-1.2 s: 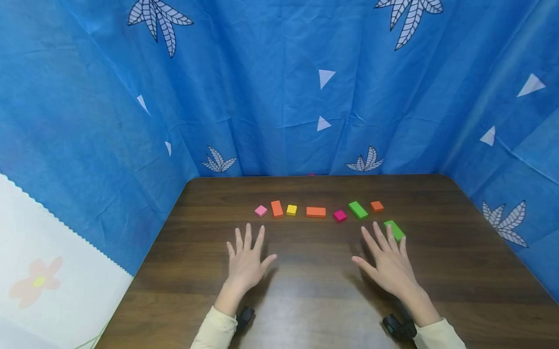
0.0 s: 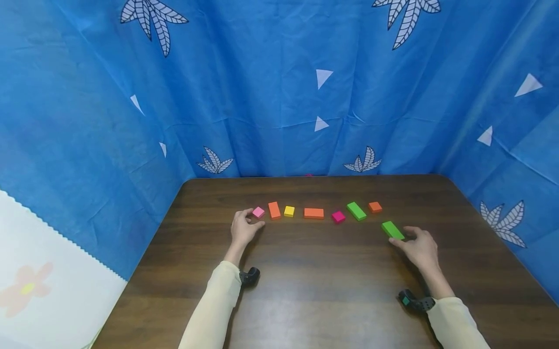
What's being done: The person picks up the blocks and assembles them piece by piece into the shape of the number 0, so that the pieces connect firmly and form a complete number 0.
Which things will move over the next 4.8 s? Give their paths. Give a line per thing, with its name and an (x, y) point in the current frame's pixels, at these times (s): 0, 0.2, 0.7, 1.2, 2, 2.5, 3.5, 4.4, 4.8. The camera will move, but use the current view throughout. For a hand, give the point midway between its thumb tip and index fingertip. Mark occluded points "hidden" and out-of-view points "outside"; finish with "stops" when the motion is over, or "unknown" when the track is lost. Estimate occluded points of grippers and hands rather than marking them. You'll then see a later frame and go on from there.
small light pink square block: (259, 212) (259, 212) (258, 213) (258, 213) (267, 224) (286, 244) (297, 271) (301, 274) (300, 274)
green rectangular block: (393, 231) (392, 231) (393, 231) (392, 231) (361, 238) (332, 262) (321, 284) stops
left hand: (256, 217) (255, 217) (256, 216) (254, 217) (263, 228) (282, 249) (293, 277) (297, 280) (297, 280)
right hand: (403, 237) (403, 238) (402, 239) (402, 239) (370, 245) (340, 270) (327, 290) stops

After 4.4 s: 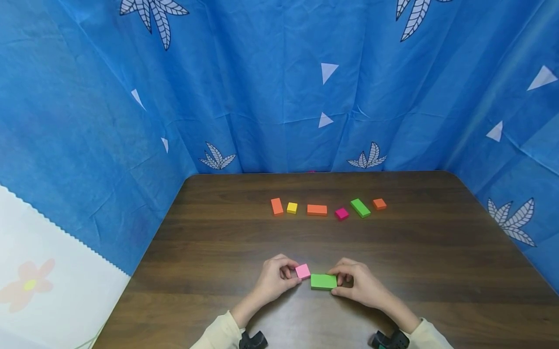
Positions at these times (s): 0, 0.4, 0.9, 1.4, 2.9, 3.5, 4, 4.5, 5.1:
small orange square block: (380, 204) (380, 204) (380, 204) (380, 204) (381, 206) (387, 216) (365, 238) (351, 259) (344, 271)
right hand: (329, 288) (329, 287) (330, 280) (369, 227) (386, 207) (392, 218) (369, 244) (354, 265) (348, 277)

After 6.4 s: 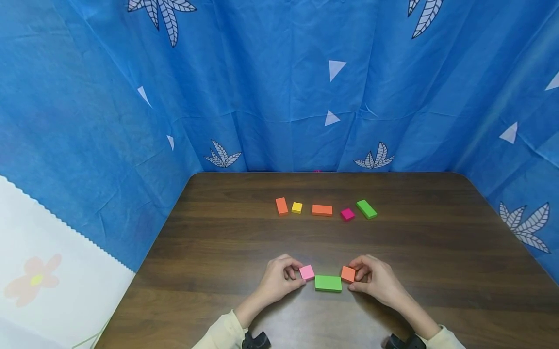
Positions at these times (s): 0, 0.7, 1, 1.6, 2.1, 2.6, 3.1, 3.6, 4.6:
green rectangular block: (367, 208) (367, 208) (367, 208) (362, 210) (360, 211) (363, 211) (357, 232) (348, 250) (345, 255)
right hand: (350, 280) (374, 241) (379, 209) (366, 209) (364, 211) (368, 211) (361, 232) (351, 251) (349, 255)

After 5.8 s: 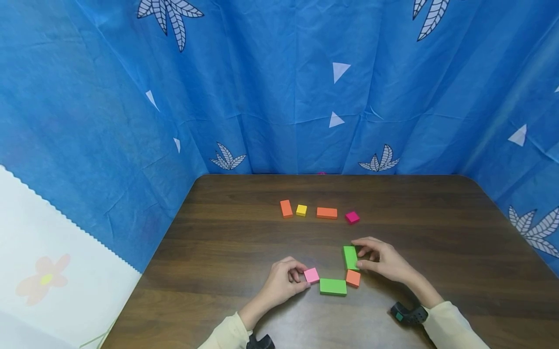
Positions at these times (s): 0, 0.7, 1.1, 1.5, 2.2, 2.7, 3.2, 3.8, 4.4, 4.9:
orange rectangular block: (286, 208) (286, 208) (286, 208) (286, 208) (286, 208) (287, 209) (289, 213) (305, 243) (310, 254) (310, 255)
left hand: (308, 283) (308, 283) (309, 282) (291, 253) (281, 210) (283, 210) (286, 214) (302, 245) (308, 256) (308, 257)
right hand: (355, 255) (351, 267) stops

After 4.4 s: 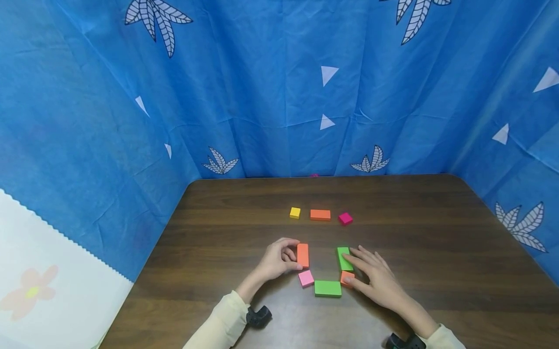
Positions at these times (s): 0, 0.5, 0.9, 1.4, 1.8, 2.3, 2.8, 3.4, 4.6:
left hand: (301, 257) (301, 259) (301, 258) (300, 258) (301, 259) (301, 255) (304, 266) stops

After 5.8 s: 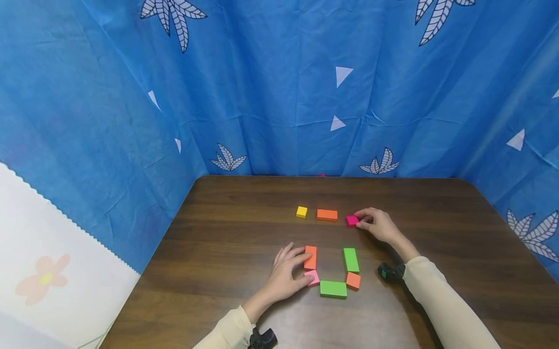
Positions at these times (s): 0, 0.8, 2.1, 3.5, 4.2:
small magenta square block: (352, 221) (346, 235) (344, 241) stops
right hand: (357, 221) (350, 235) (348, 240) (348, 260) (347, 260)

